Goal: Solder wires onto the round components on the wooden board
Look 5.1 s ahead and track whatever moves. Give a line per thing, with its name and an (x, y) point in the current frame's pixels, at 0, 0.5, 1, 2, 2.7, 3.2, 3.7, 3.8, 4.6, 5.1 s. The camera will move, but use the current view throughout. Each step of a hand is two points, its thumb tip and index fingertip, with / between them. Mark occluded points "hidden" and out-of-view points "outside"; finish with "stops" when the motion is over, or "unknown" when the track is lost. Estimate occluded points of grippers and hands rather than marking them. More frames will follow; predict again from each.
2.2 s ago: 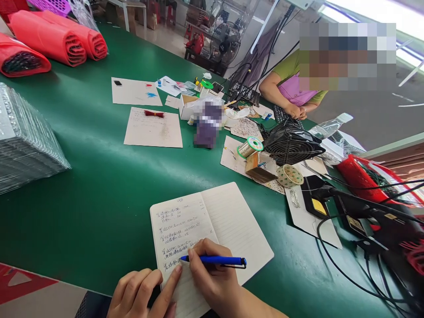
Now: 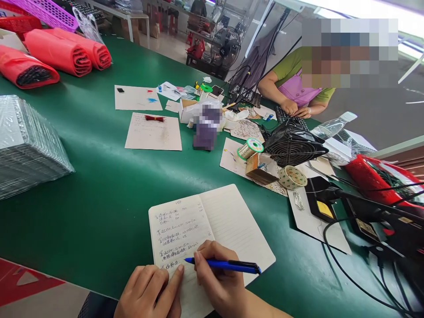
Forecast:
blue ballpoint pen: (223, 264) (216, 253) (219, 254) (215, 259) (218, 255) (217, 261) stops
right hand: (196, 252)/(200, 270) (193, 254)/(194, 259) (192, 249)/(198, 264) (191, 251)/(200, 270) (193, 249)/(197, 263) (192, 250)/(201, 270) stops

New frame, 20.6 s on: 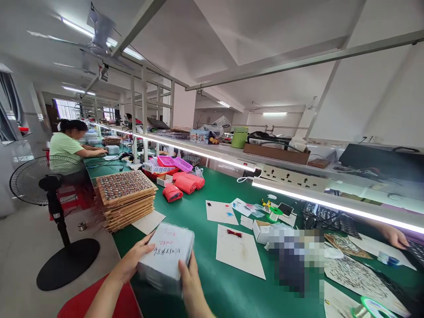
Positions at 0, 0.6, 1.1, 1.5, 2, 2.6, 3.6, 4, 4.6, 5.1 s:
plastic-wrapped stack of trays with white label: (166, 256) (172, 271) (172, 270) (178, 280) (177, 285) (180, 281) (177, 296) (179, 298) (186, 296) (187, 297)
left hand: (160, 242)/(161, 231) (163, 246)/(168, 235) (163, 246)/(168, 236) (171, 248)/(174, 239) unknown

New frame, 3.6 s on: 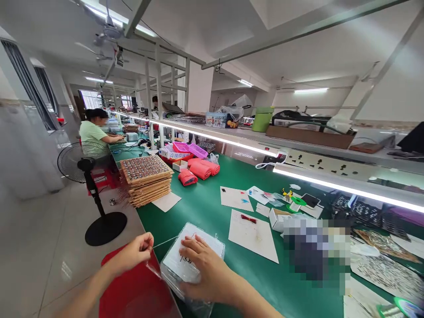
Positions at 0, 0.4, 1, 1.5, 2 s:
plastic-wrapped stack of trays with white label: (192, 265) (194, 267) (200, 266) (201, 267) (204, 268)
left hand: (156, 255)/(152, 250) (170, 237)/(172, 240) (165, 242)/(171, 240) (172, 274)/(182, 260) (171, 251)/(177, 258)
right hand: (185, 293)/(176, 255) (185, 310)/(172, 267) (203, 308)/outside (195, 267)/(184, 265) (189, 256)/(184, 262)

